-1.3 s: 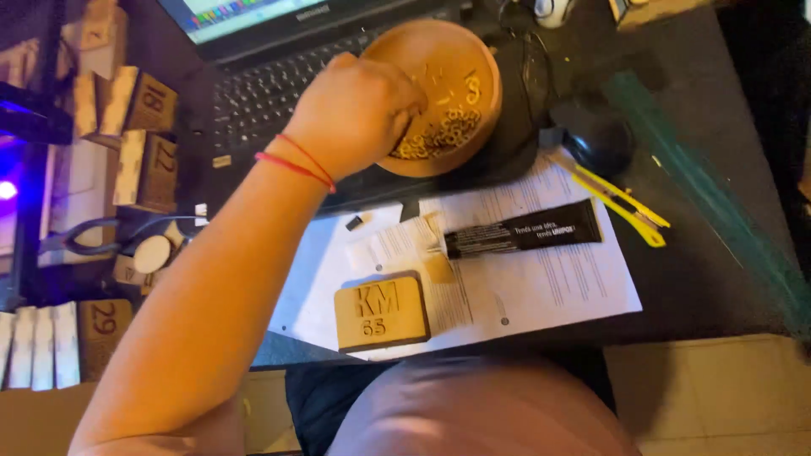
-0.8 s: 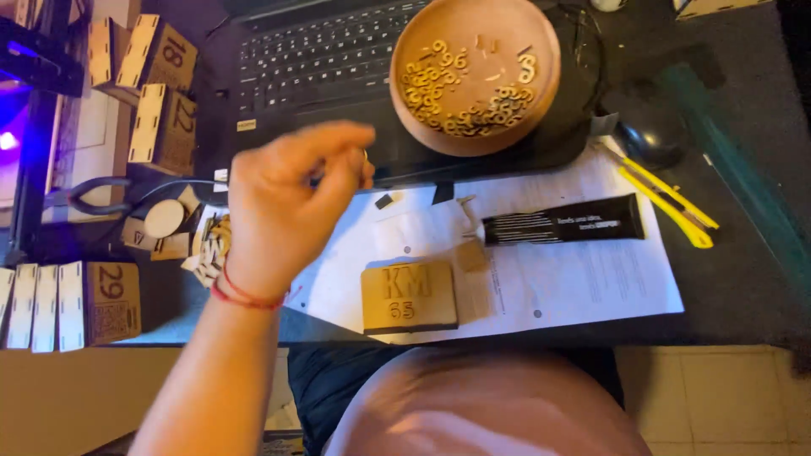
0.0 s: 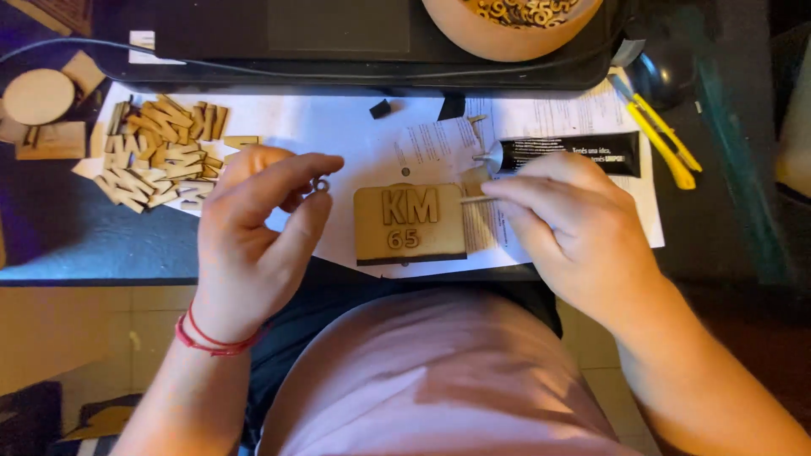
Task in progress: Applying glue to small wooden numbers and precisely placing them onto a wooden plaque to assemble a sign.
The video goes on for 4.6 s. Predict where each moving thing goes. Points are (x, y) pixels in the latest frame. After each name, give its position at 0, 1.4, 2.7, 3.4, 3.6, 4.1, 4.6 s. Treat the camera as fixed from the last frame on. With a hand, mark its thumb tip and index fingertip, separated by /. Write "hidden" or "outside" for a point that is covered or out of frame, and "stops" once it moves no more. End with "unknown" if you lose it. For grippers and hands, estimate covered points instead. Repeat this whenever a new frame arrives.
small wooden number 6: (319, 185) (313, 210) (418, 179) (515, 248) (521, 252) stops
thin wooden glue applicator stick: (476, 199) hidden outside (581, 248) (580, 247) (578, 255) (573, 265)
left hand: (323, 194)/(338, 170) (307, 217)/(319, 202) (406, 198)/(420, 150) (501, 274)/(524, 209) (505, 276)/(527, 214) (508, 277)/(525, 212) (512, 282)/(520, 219)
right hand: (510, 198)/(491, 185) (492, 139)/(488, 138) outside (642, 257)/(642, 235) (633, 252)/(643, 232) (636, 267)/(633, 240) (625, 273)/(617, 252)

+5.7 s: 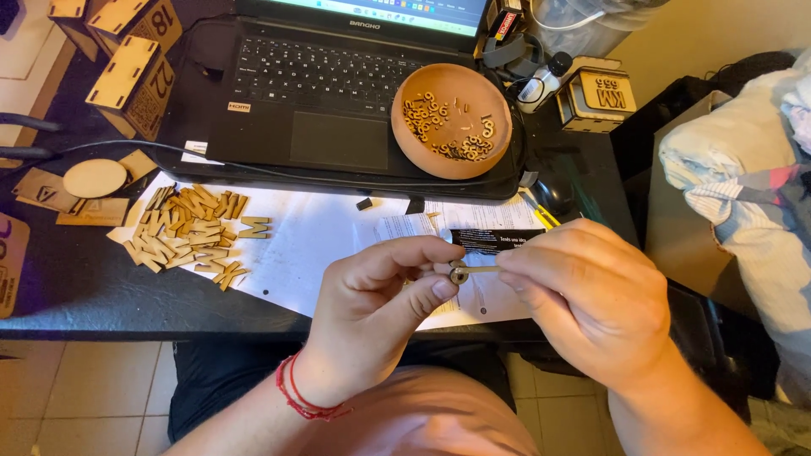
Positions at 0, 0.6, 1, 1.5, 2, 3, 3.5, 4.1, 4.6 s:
small wooden number 6: (457, 272) (454, 268) (454, 271) (453, 272) (448, 273) (451, 276) (450, 279) (428, 272) (367, 297)
thin wooden glue applicator stick: (482, 269) (484, 266) (480, 264) (479, 270) (478, 268) (486, 275) (478, 275) (446, 301) (425, 318)
left hand: (451, 287)/(456, 252) (445, 277)/(461, 249) (444, 280)/(462, 251) (443, 278)/(462, 252) (440, 280)/(455, 251) (443, 283)/(459, 258) (445, 285)/(461, 262) (418, 281)/(429, 255) (362, 307)/(368, 285)
right hand: (508, 270)/(504, 262) (517, 272)/(508, 259) (508, 270)/(503, 260) (509, 275)/(498, 262) (510, 279)/(500, 267) (509, 281)/(507, 272) (507, 282)/(498, 278) (538, 293)/(531, 284) (454, 321)/(445, 310)

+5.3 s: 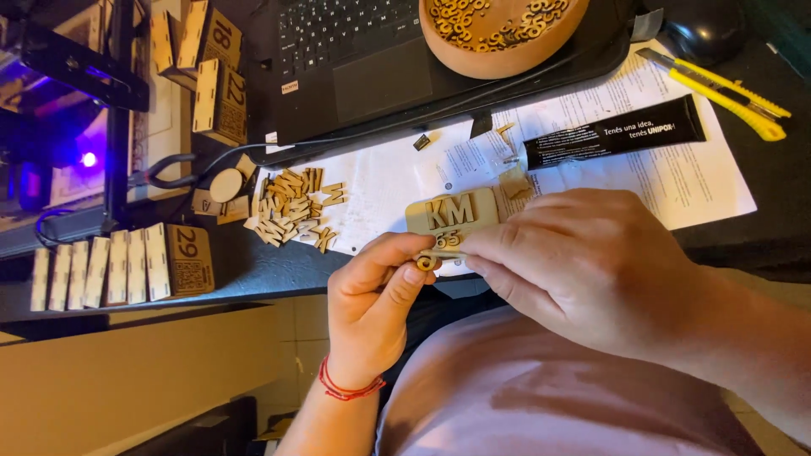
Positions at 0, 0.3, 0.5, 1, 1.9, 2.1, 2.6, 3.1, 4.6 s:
small wooden number 6: (427, 261) (424, 262) (427, 261) (432, 267) (458, 242) (463, 239) hidden hidden (470, 236)
thin wooden glue applicator stick: (446, 255) (449, 272) (449, 273) (459, 261) (515, 204) (517, 205) (524, 209) (526, 211) (530, 215)
left hand: (420, 268)/(425, 242) (422, 272)/(424, 244) (427, 272)/(425, 244) (427, 275)/(428, 247) (449, 250)/(458, 235) (465, 243)/(468, 226) (475, 237)/(473, 221) (473, 243)/(472, 221) (461, 228)/(462, 221)
right hand: (470, 259)/(477, 248) (475, 278)/(480, 266) (475, 280)/(477, 267) (488, 266)/(491, 253) (534, 208)/(533, 202) (536, 207)/(535, 201) (548, 212)/(541, 207) (550, 213)/(542, 208) (557, 215)/(549, 213)

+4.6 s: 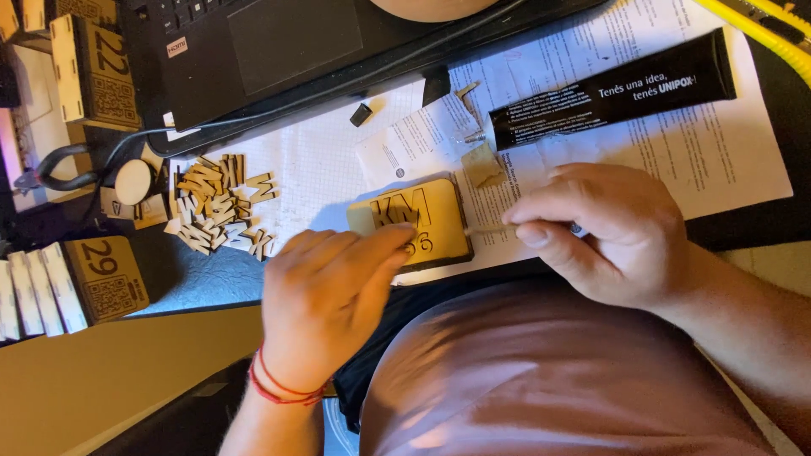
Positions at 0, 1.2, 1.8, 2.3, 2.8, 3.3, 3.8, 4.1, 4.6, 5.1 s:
thin wooden glue applicator stick: (489, 229) (438, 304) (438, 304) (437, 300) (466, 315) (441, 309) (444, 308) (455, 308) (448, 305) (443, 303)
left hand: (401, 252)/(404, 237) (394, 305)/(418, 243) (375, 301)/(417, 244) (390, 301)/(419, 243) (339, 272)/(355, 273) (372, 259)/(394, 264) (382, 259)/(402, 267) (404, 263)/(415, 266) stops
right hand: (524, 231)/(515, 224) (452, 287)/(463, 277) (453, 293)/(462, 280) (452, 285)/(461, 281) (462, 315)/(489, 300) (450, 294)/(466, 293) (451, 306)/(471, 294) (462, 302)/(482, 292) (453, 305)/(474, 290) (451, 301)/(472, 291)

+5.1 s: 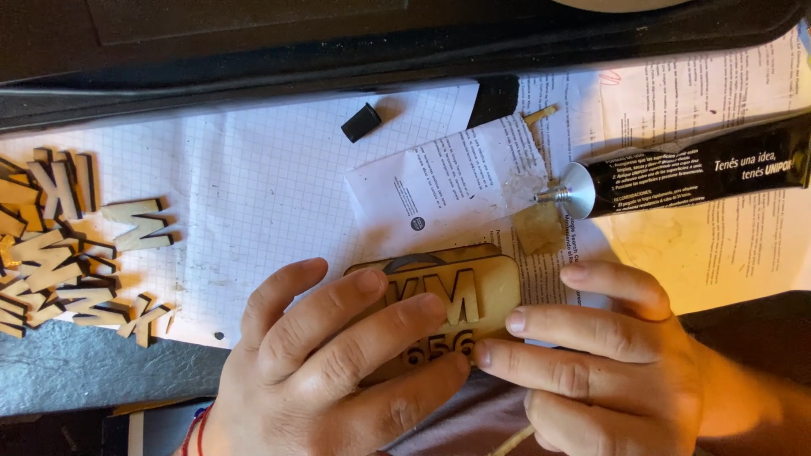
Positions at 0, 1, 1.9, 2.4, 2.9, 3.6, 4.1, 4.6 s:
small wooden number 6: (464, 345) (464, 345) (464, 345) (464, 345) (464, 345) (455, 390) outside outside
thin wooden glue applicator stick: (513, 441) (519, 451) (609, 291) (556, 275) (562, 281) (582, 327) (603, 375) hidden
wooden KM plaque box: (436, 313) (436, 313) (436, 313) (436, 313) (436, 313) (418, 354) outside outside
left hand: (441, 368)/(464, 369) outside/(451, 353) (279, 362)/(291, 355) (238, 382)/(286, 399) outside/(333, 281) outside/(336, 317) outside/(389, 418) outside/(389, 415)
right hand: outside/(541, 409) (549, 416)/(552, 413) (623, 267)/(611, 261) (574, 253)/(574, 249) (606, 256)/(621, 280) (558, 343)/(535, 294) outside/(402, 319) (487, 439)/(466, 377)

